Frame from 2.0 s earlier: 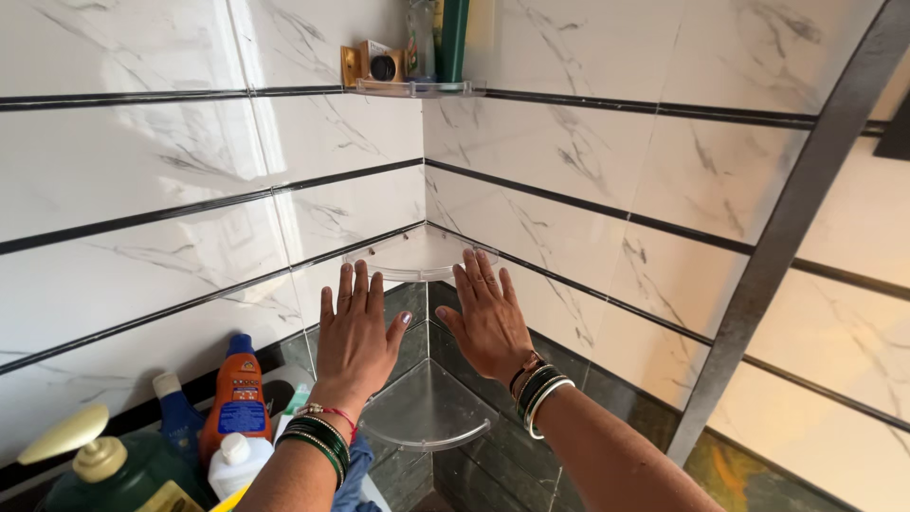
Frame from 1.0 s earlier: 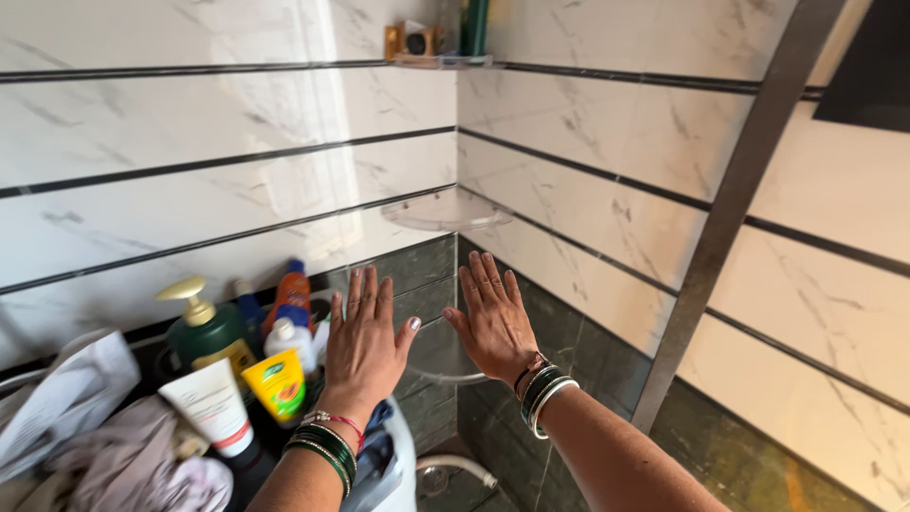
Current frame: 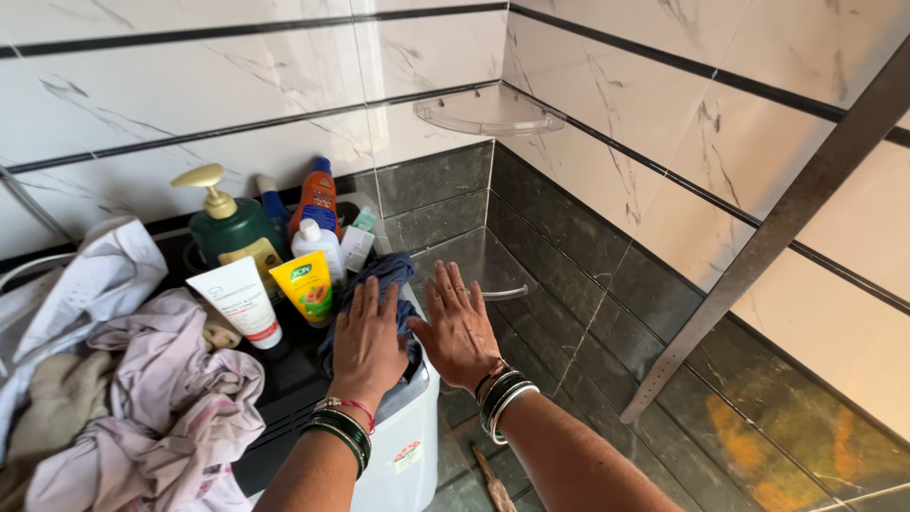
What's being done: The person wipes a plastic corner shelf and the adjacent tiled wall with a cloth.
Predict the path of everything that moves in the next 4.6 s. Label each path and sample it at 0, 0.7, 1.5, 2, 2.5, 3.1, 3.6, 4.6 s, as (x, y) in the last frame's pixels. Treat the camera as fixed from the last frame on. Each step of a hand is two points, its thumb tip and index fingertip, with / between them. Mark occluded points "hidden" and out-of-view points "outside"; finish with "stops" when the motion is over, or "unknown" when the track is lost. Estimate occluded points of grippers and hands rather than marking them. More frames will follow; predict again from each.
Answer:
dark blue cloth: (387, 306) (393, 321) (400, 294) (469, 235) (473, 192) (476, 175) (465, 141) (438, 137)
left hand: (402, 337)/(390, 283) (378, 322)/(380, 314) (413, 191)/(414, 183) (441, 136)/(424, 114) (439, 51)/(437, 69) (452, 27)/(457, 36) (469, 89)/(450, 43) (490, 112)/(502, 91)
right hand: (410, 319)/(431, 278) (422, 333)/(434, 297) (404, 276)/(427, 217) (462, 152)/(476, 153) (467, 104)/(485, 102) (455, 83)/(470, 64) (482, 46)/(480, 54) (506, 100)/(514, 74)

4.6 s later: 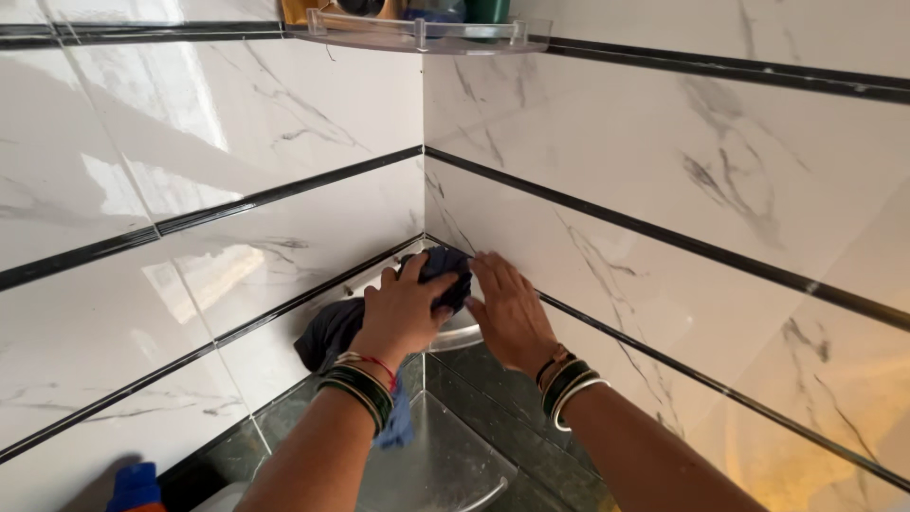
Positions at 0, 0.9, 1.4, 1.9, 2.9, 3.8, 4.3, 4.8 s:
dark blue cloth: (355, 324) (398, 382) (366, 344) (366, 391) (354, 319) (349, 309) (401, 321) (366, 315)
left hand: (444, 314)/(454, 275) (393, 320)/(390, 321) (465, 303)/(463, 308) (374, 330)/(400, 302) (440, 287)/(424, 272) (346, 203)/(320, 161) (452, 322)/(453, 285) (451, 278)/(446, 255)
right hand: (470, 301)/(474, 258) (462, 306)/(473, 262) (469, 295)/(479, 260) (451, 308)/(471, 267) (448, 312)/(469, 266) (451, 312)/(472, 270) (462, 319)/(477, 264) (476, 333)/(511, 267)

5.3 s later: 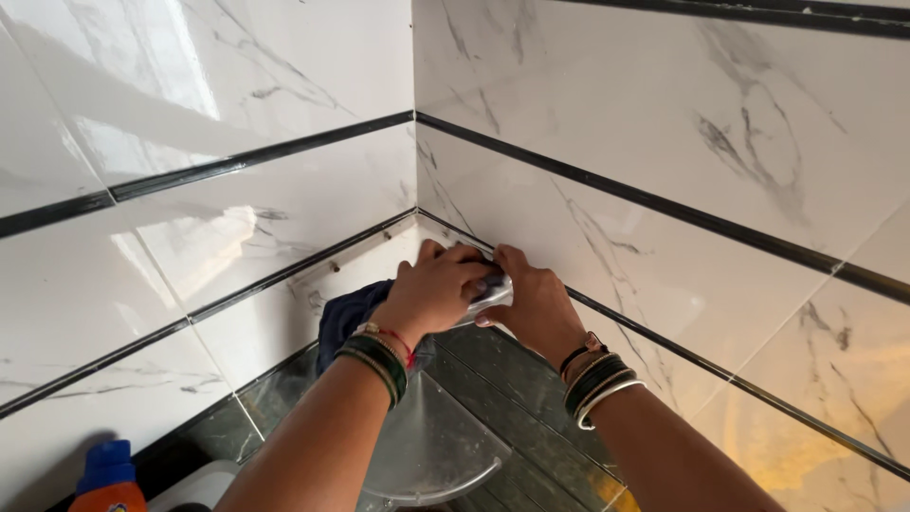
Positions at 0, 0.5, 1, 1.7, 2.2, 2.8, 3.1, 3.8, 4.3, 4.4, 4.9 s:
dark blue cloth: (358, 316) (352, 299) (352, 303) (373, 333) (344, 304) (369, 326) (364, 334) (363, 337) (366, 336) stops
left hand: (472, 292)/(486, 275) (434, 266)/(445, 248) (436, 258)/(444, 244) (433, 287)/(446, 271) (426, 262)/(433, 241) (269, 249)/(307, 198) (270, 257)/(304, 202) (275, 254)/(308, 198) stops
right hand: (481, 325)/(502, 257) (475, 315)/(493, 258) (475, 325)/(496, 267) (476, 327)/(495, 267) (474, 320)/(494, 265) (418, 272)/(435, 239) (359, 278)/(411, 248) (355, 270)/(366, 240) (385, 255)/(394, 230) (398, 243)/(416, 218) (356, 277)/(348, 262)

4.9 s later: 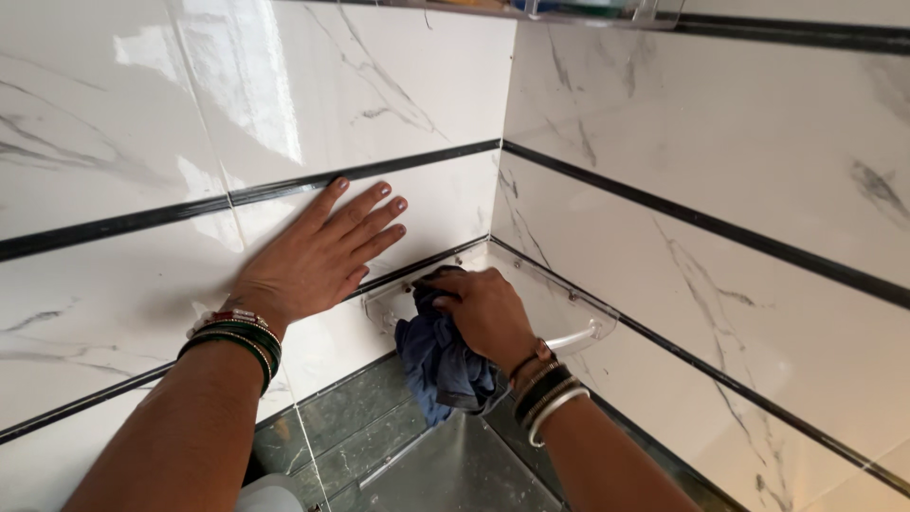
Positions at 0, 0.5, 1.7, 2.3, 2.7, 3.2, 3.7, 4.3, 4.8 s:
dark blue cloth: (445, 356) (579, 277) (517, 359) (543, 315) (514, 364) (523, 309) (535, 321) (524, 322) (497, 359)
right hand: (437, 302)/(429, 286) (630, 157)/(634, 154) (485, 320)/(460, 330) (422, 311)/(410, 303) (448, 323)/(430, 317) (406, 300)/(398, 300) (447, 322)/(436, 319) (417, 311)/(408, 305) (441, 302)/(423, 291)

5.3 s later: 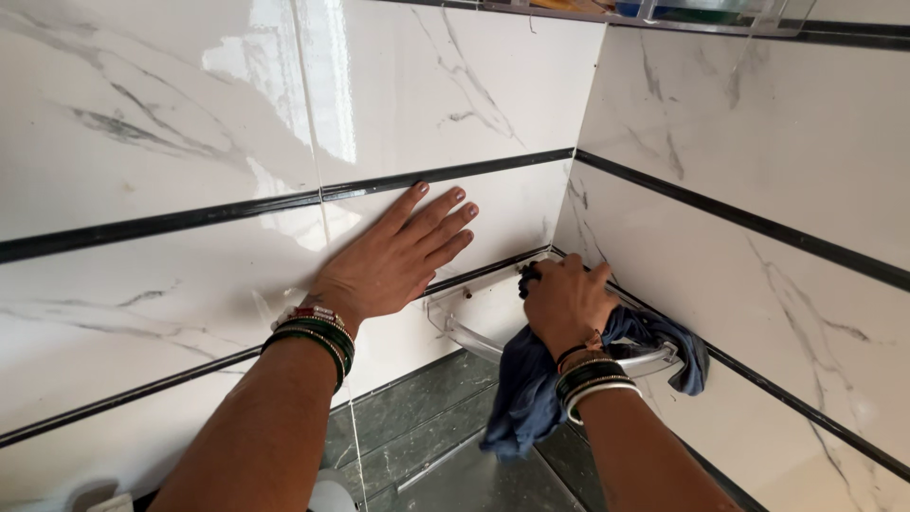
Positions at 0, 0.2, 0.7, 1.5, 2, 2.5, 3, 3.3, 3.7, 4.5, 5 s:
dark blue cloth: (543, 367) (544, 369) (541, 377) (547, 377) (564, 315) (556, 251) (546, 309) (492, 317) (544, 390) (528, 381) (537, 371)
left hand: (436, 281)/(468, 228) (436, 281)/(467, 228) (437, 281)/(469, 229) (440, 279)/(475, 231) (509, 242)/(518, 238) (425, 57)/(434, 72) (447, 6)/(427, 36) (572, 168)/(539, 182) (580, 320)/(518, 295) (549, 315)/(534, 281) (577, 292)/(557, 272)
right hand: (530, 287)/(537, 275) (486, 300)/(485, 290) (523, 295)/(521, 283) (535, 323)/(566, 319) (632, 221)/(623, 235) (687, 152)/(707, 200) (668, 191)/(671, 158) (643, 274)/(664, 245) (644, 311)/(645, 283) (606, 328)/(620, 287) (613, 326)/(622, 283)

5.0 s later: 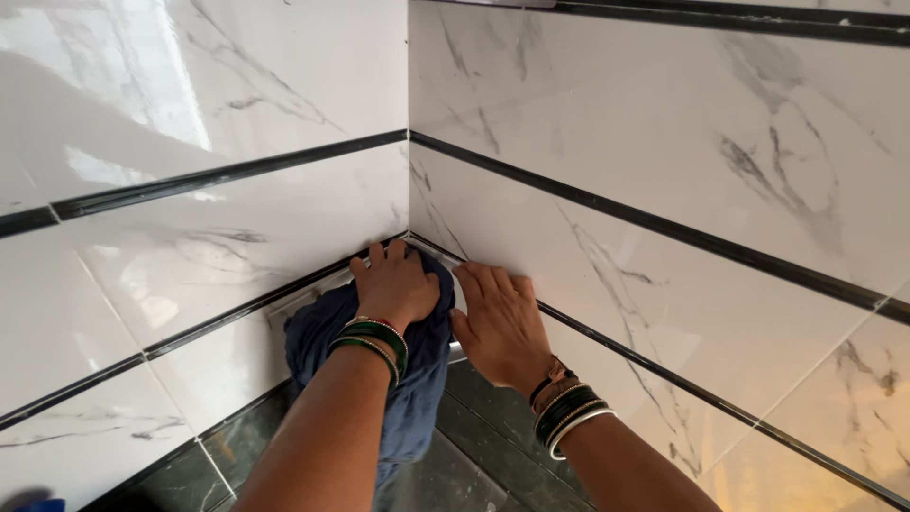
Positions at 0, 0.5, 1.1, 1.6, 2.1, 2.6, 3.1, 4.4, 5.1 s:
dark blue cloth: (401, 367) (385, 380) (388, 392) (391, 392) (392, 403) (380, 405) (374, 393) (383, 400) (393, 411)
left hand: (428, 279)/(410, 261) (429, 304)/(449, 288) (399, 302)/(391, 285) (399, 323)/(455, 321) (441, 328)/(419, 293) (444, 338)/(473, 333) (475, 317)/(499, 318) (486, 358)/(446, 318) (453, 364)/(478, 345)
right hand: (454, 312)/(461, 266) (447, 322)/(459, 263) (445, 317)/(462, 266) (453, 326)/(476, 273) (464, 386)/(497, 288) (540, 350)/(510, 277) (539, 345)/(511, 273) stops

